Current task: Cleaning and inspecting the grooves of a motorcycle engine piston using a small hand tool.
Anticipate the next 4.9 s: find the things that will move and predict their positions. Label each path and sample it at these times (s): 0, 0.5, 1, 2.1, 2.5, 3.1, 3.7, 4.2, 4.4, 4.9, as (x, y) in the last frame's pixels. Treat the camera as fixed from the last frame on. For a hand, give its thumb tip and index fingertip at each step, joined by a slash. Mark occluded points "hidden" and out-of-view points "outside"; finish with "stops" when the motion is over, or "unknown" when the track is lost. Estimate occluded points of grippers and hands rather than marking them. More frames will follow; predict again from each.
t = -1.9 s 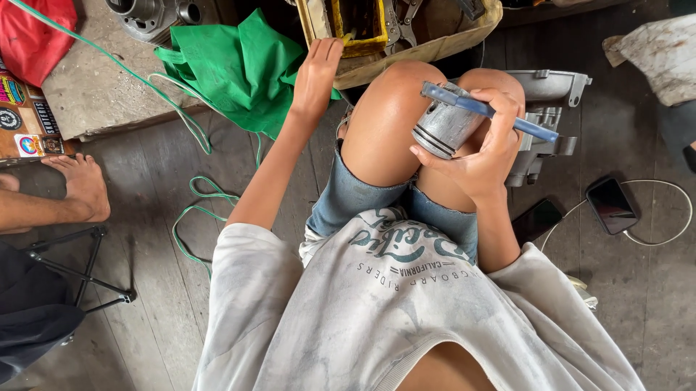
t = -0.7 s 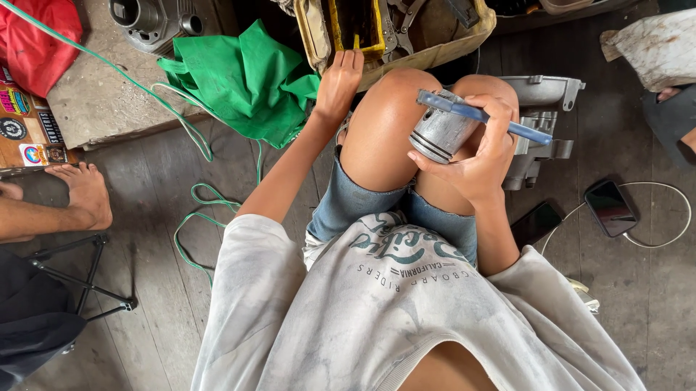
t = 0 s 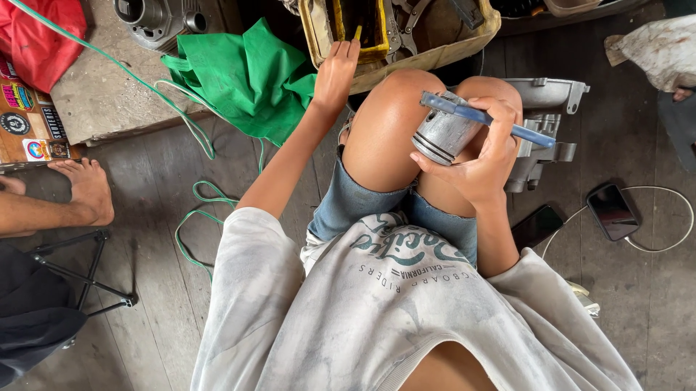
silver engine piston: (445, 129) (445, 128) (444, 126) (445, 127) (445, 126) (443, 129) (447, 129) (446, 131) (446, 129) (467, 122)
long blue flat blade tool: (487, 119) (486, 119) (485, 116) (487, 118) (487, 117) (485, 119) (488, 119) (488, 121) (490, 118) (513, 108)
thin yellow stick tool: (357, 36) (357, 36) (363, 26) (360, 38) (366, 17) (363, 24) (373, 32) (366, 10) (400, 22) (400, 22)
left hand: (346, 63)/(353, 39) (345, 54)/(351, 36) (349, 39)/(356, 22) (344, 54)/(348, 36) (341, 38)/(349, 28) (349, 39)/(357, 17) (344, 49)/(349, 40) (339, 27)/(347, 3) (348, 39)/(350, 30) (448, 145)/(440, 72)
right hand: (414, 149)/(473, 103) (415, 148)/(474, 102) (414, 147)/(472, 101) (416, 146)/(472, 100) (415, 146)/(472, 104) (416, 147)/(470, 104) (418, 147)/(473, 106) (419, 148)/(472, 108) (420, 147)/(474, 106) (433, 141)/(498, 94)

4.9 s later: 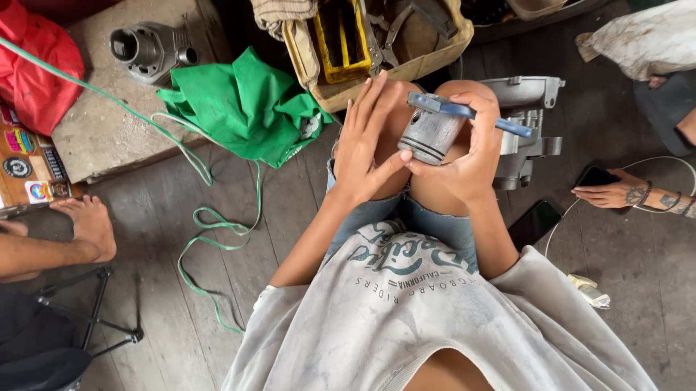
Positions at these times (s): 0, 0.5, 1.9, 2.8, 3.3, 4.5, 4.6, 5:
silver engine piston: (431, 131) (433, 148) (435, 170) stops
long blue flat blade tool: (470, 114) (477, 132) (520, 172) (512, 171) (496, 180) (508, 166) (534, 150) (521, 158)
left hand: (415, 154)/(400, 89) (430, 181)/(411, 119) (437, 208)/(439, 121) (432, 204)/(424, 111) (435, 205)/(432, 116) (441, 214)/(440, 118) (442, 215)/(441, 120) (436, 208)/(434, 115)
right hand: (402, 152)/(455, 103) (405, 181)/(467, 94) (460, 158)/(474, 160) (450, 159)/(460, 166) (430, 169)/(442, 182) (438, 165)/(450, 174) (465, 142)/(476, 152) (450, 151)/(461, 162)

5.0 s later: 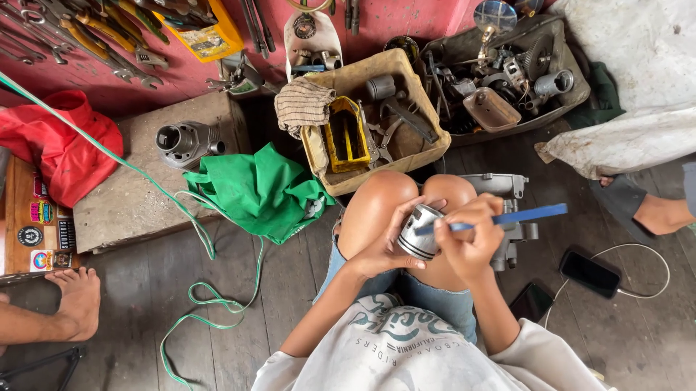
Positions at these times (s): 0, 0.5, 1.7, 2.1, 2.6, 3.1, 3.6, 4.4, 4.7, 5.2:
silver engine piston: (422, 231) (422, 229) (421, 231) (421, 232) (422, 230) (421, 232) (420, 231) (423, 210) (427, 206) (426, 205)
long blue flat blade tool: (490, 220) (501, 217) (490, 224) (489, 225) (470, 239) (477, 224) (495, 211) (489, 196) (478, 195) (480, 197)
left hand: (428, 267)/(422, 191) (428, 265)/(422, 188) (428, 268)/(423, 192) (427, 269)/(423, 194) (427, 267)/(425, 194) (428, 270)/(425, 195) (431, 268)/(422, 190) (435, 246)/(422, 178) (436, 238)/(424, 176) (434, 239)/(421, 178)
right hand: (435, 215)/(445, 224) (448, 210)/(458, 220) (432, 218)/(445, 231) (435, 220)/(446, 238) (421, 234)/(427, 253) (424, 223)/(435, 239) (444, 203)/(456, 223) (444, 190)/(461, 206) (439, 197)/(454, 209) (438, 192)/(454, 207)

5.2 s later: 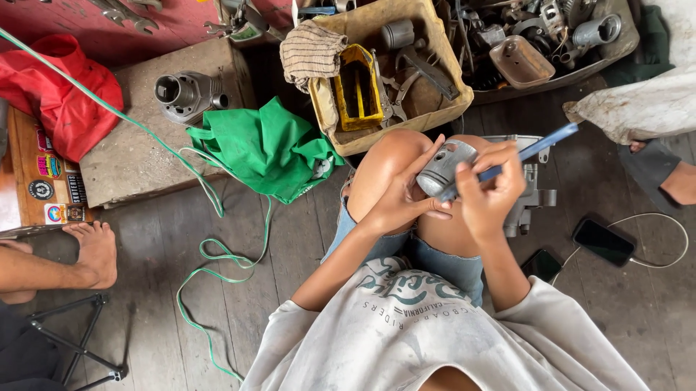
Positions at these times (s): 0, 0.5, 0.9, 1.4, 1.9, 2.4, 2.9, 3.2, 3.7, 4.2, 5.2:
long blue flat blade tool: (508, 163) (524, 157) (528, 157) (516, 165) (514, 164) (530, 152) (508, 171) (517, 162) (510, 171) (538, 153) (511, 167)
right hand: (460, 156)/(477, 173) (477, 151)/(491, 171) (484, 146)/(497, 167) (467, 158)/(482, 177) (468, 156)/(482, 174) (486, 142)/(499, 163) (459, 162)/(474, 183) (470, 157)/(483, 172) (462, 164)/(479, 181) (494, 146)/(507, 163) (463, 159)/(477, 177)

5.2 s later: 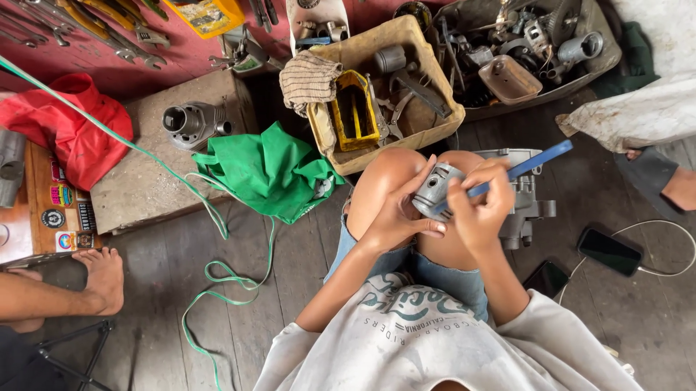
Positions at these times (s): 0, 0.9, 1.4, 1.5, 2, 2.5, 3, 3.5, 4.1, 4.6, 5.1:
long blue flat blade tool: (500, 179) (523, 167) (497, 183) (511, 174) (524, 168) (493, 181) (505, 182) (522, 172) (498, 187) (512, 167) (514, 172)
right hand: (454, 174)/(469, 190) (477, 160)/(492, 176) (450, 178)/(463, 196) (465, 167)/(477, 185) (477, 162)/(490, 179) (450, 177)/(463, 194) (451, 176)/(463, 192) (480, 161)/(492, 182) (453, 182)/(469, 198) (476, 164)/(487, 175) (472, 162)/(485, 177)

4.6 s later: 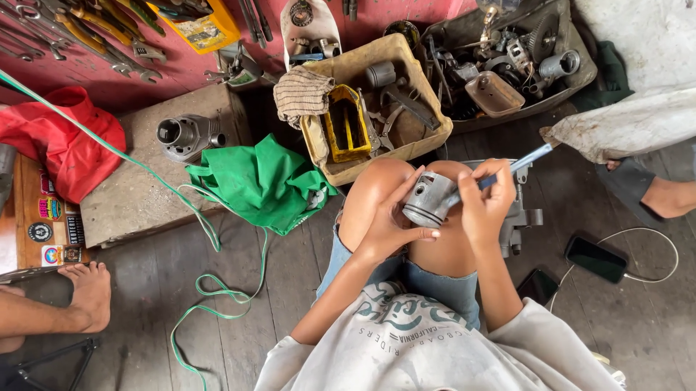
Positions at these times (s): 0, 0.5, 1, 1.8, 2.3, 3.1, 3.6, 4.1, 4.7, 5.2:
long blue flat blade tool: (498, 175) (500, 179) (485, 190) (488, 180) (497, 175) (480, 190) (505, 173) (491, 186) (511, 174) (510, 178)
right hand: (464, 173)/(475, 183) (460, 171)/(473, 185) (440, 185)/(454, 201) (444, 175)/(456, 192) (454, 165)/(466, 181) (430, 185)/(443, 204) (460, 163)/(473, 181) (441, 177)/(453, 196) (463, 167)/(478, 180) (468, 174)/(483, 183)

